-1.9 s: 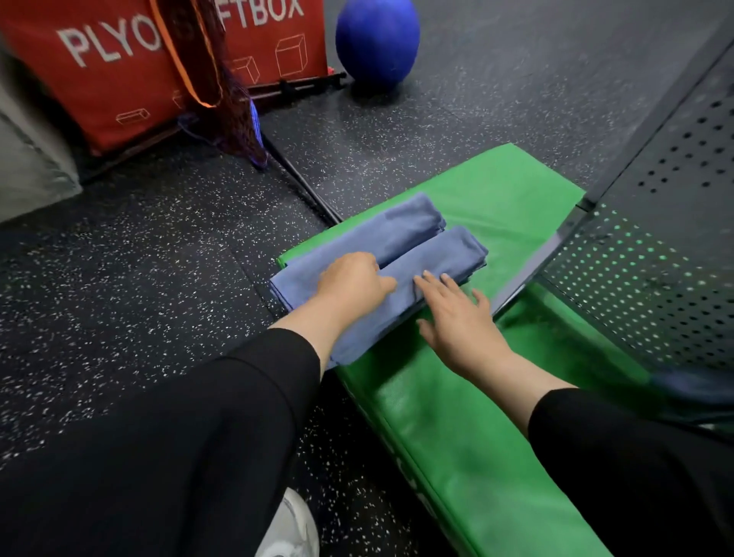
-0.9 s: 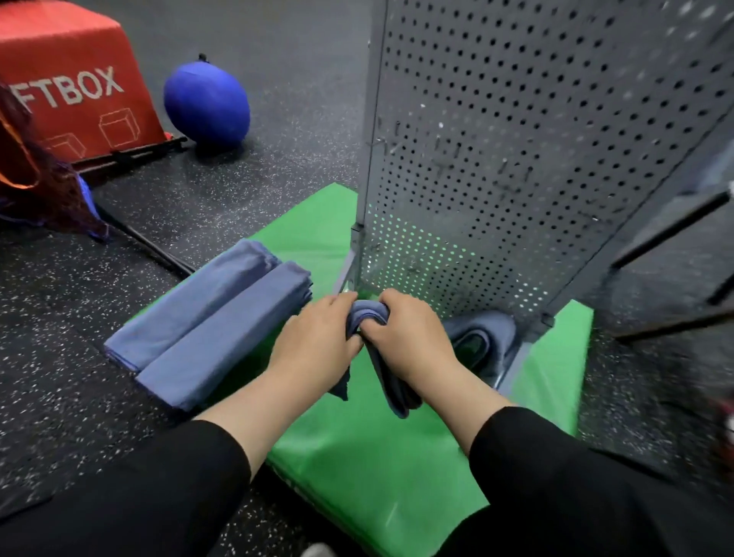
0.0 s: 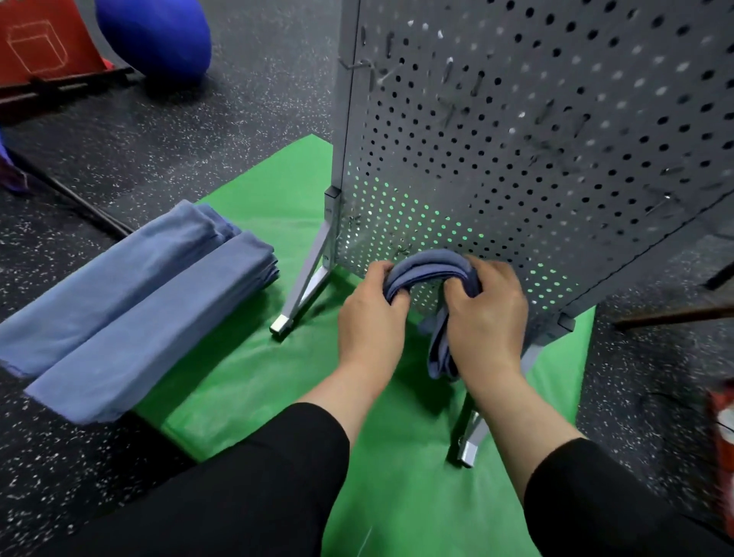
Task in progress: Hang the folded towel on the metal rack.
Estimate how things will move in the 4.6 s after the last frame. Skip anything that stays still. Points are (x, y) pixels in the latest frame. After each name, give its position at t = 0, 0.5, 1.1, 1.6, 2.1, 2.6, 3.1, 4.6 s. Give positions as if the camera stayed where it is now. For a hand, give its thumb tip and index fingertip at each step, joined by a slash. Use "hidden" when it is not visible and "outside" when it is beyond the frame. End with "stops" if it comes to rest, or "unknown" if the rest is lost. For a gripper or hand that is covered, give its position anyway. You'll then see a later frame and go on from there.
folded blue towel: (432, 281) (433, 290) (437, 302) stops
folded blue towel: (155, 325) (155, 325) (155, 325) (155, 325) (155, 325) (168, 301) (187, 327) (355, 286)
left hand: (401, 288)/(397, 273) (408, 294)/(411, 279) (411, 318)/(421, 290) (363, 332)/(377, 301) (147, 307)/(149, 310) (154, 309)/(152, 309) (221, 303)/(222, 294) (323, 285)/(341, 257)
right hand: (458, 279)/(450, 267) (444, 294)/(449, 282) (434, 325)/(432, 313) (381, 359)/(390, 371) (244, 363)/(250, 344) (249, 368)/(254, 346) (262, 345)/(269, 260) (376, 307)/(367, 282)

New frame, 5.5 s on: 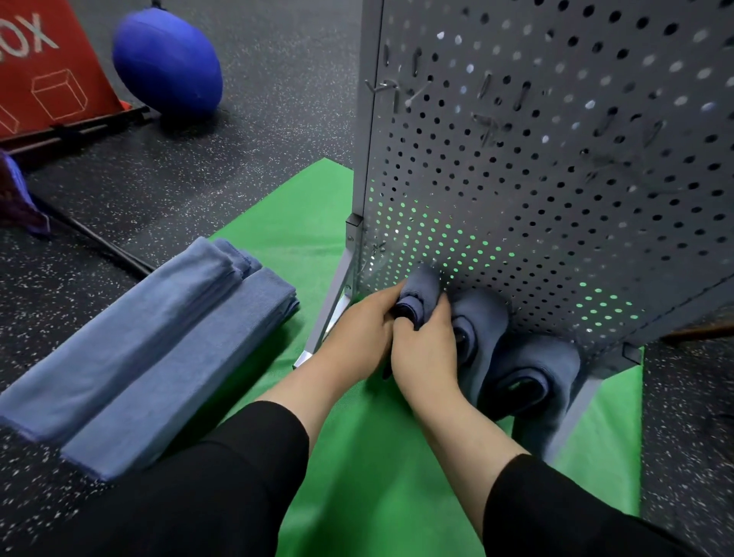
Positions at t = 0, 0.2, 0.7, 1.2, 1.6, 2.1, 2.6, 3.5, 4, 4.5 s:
folded blue towel: (124, 333) (124, 333) (124, 333) (124, 333) (128, 312) (149, 350) (303, 334) (370, 266) (342, 290) (355, 289)
left hand: (394, 322)/(422, 290) (374, 340)/(407, 294) (314, 353)/(330, 322) (79, 342)/(68, 329) (116, 322)/(109, 327) (160, 308)/(182, 302) (301, 366)/(287, 294) (340, 286)/(354, 246) (301, 325)/(311, 287) (131, 363)/(124, 343)
right hand: (401, 322)/(434, 285) (404, 333)/(424, 308) (344, 391)/(350, 407) (174, 355)/(169, 308) (182, 336)/(161, 296) (218, 331)/(206, 289) (301, 324)/(305, 324) (366, 283)/(381, 258) (334, 304)/(366, 247) (183, 340)/(171, 307)

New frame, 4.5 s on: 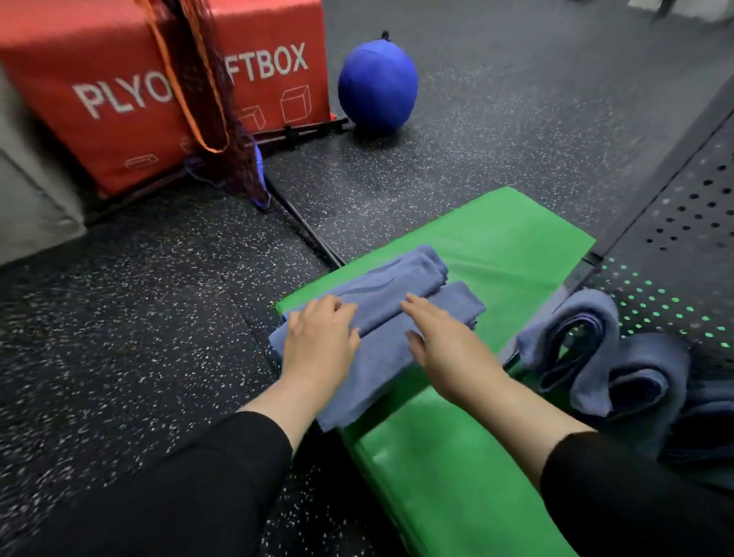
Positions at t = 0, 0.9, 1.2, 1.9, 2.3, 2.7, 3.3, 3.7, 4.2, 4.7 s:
folded blue towel: (367, 296) (367, 296) (357, 301) (414, 291) (654, 325) outside outside outside outside outside
left hand: (355, 335)/(351, 316) (335, 310)/(323, 296) (343, 310)/(336, 307) (416, 255)/(416, 238) (683, 363)/(726, 234) outside unknown
right hand: (410, 330)/(401, 297) (385, 318)/(369, 276) (386, 316)/(369, 276) (474, 280)/(467, 263) (721, 322)/outside outside unknown

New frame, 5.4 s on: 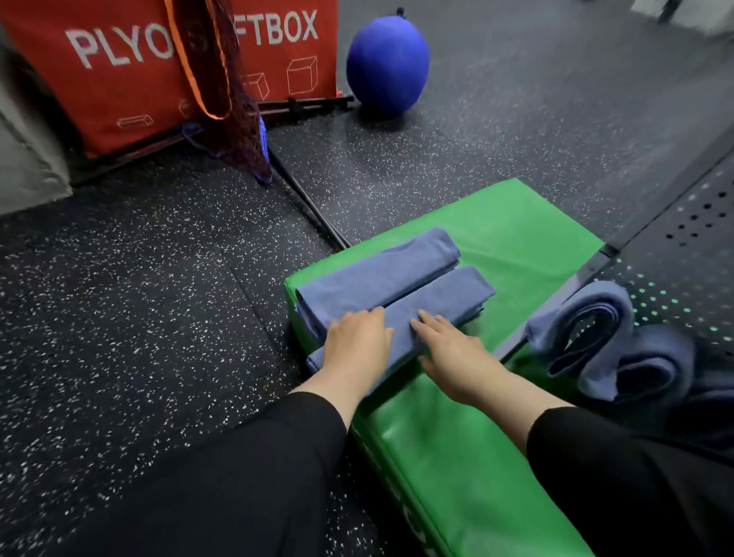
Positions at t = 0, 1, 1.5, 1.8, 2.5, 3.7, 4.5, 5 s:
folded blue towel: (404, 319) (554, 304) outside outside outside outside stops
left hand: (388, 324)/(376, 321) (597, 235)/(573, 242) outside outside outside (617, 303)/(610, 290) (389, 328)/(376, 319) (434, 319)/(433, 319)
right hand: (421, 352)/(414, 316) (620, 295)/(588, 250) outside outside outside outside (423, 379)/(409, 337) (450, 366)/(462, 299)

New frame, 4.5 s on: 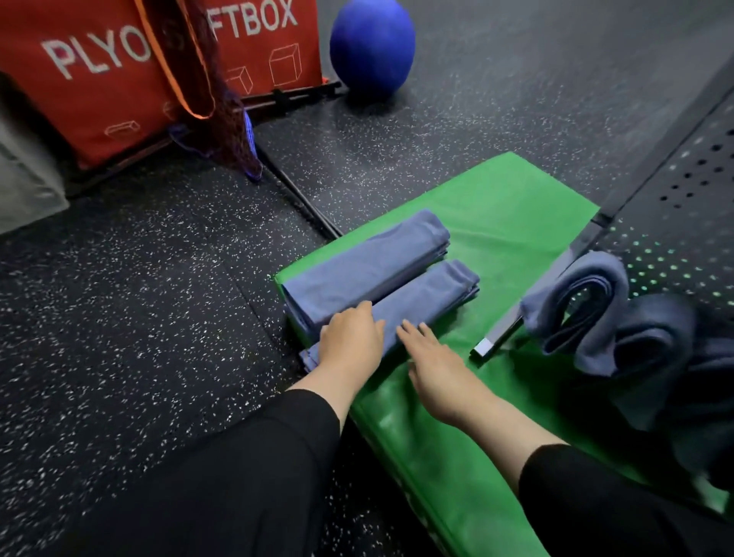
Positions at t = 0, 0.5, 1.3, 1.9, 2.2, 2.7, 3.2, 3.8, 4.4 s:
folded blue towel: (396, 312) (409, 328) outside outside outside outside outside stops
folded blue towel: hidden hidden (399, 329) (399, 329) (399, 329) (399, 329) (399, 329) (399, 329) (418, 324)
left hand: (378, 316)/(366, 307) (418, 304)/(418, 304) outside outside outside outside (570, 270)/(562, 245) (370, 335)/(369, 332) (413, 321)/(405, 316)
right hand: (416, 365)/(400, 324) (440, 351)/(449, 282) outside outside outside outside outside (423, 347)/(412, 314) (440, 352)/(436, 298)

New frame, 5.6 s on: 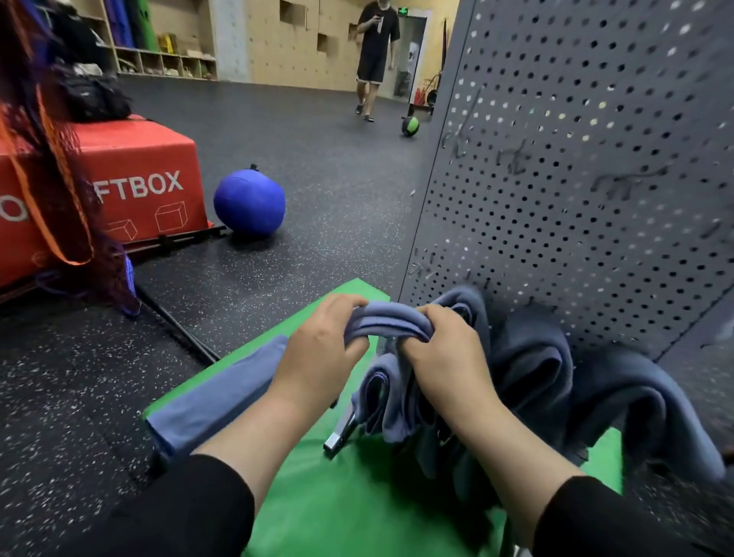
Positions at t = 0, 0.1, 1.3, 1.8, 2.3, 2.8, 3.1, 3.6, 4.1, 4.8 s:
folded blue towel: (388, 322) (396, 308) (397, 290) stops
folded blue towel: hidden hidden (253, 427) (253, 427) (253, 427) (256, 458) (262, 445) (370, 393) (573, 332) outside
left hand: (352, 339)/(362, 305) (358, 324)/(368, 293) (300, 334)/(307, 314) (224, 447)/(225, 441) (249, 438)/(239, 430) (268, 430)/(266, 421) (272, 405)/(270, 396) (376, 423)/(368, 342) (524, 332)/(550, 296) (729, 199)/outside
right hand: (409, 339)/(408, 332) (416, 324)/(409, 313) (333, 333)/(324, 312) (278, 434)/(273, 410) (287, 443)/(275, 421) (309, 449)/(295, 399) (303, 422)/(296, 395) (366, 383)/(391, 386) (601, 341)/(625, 328) outside

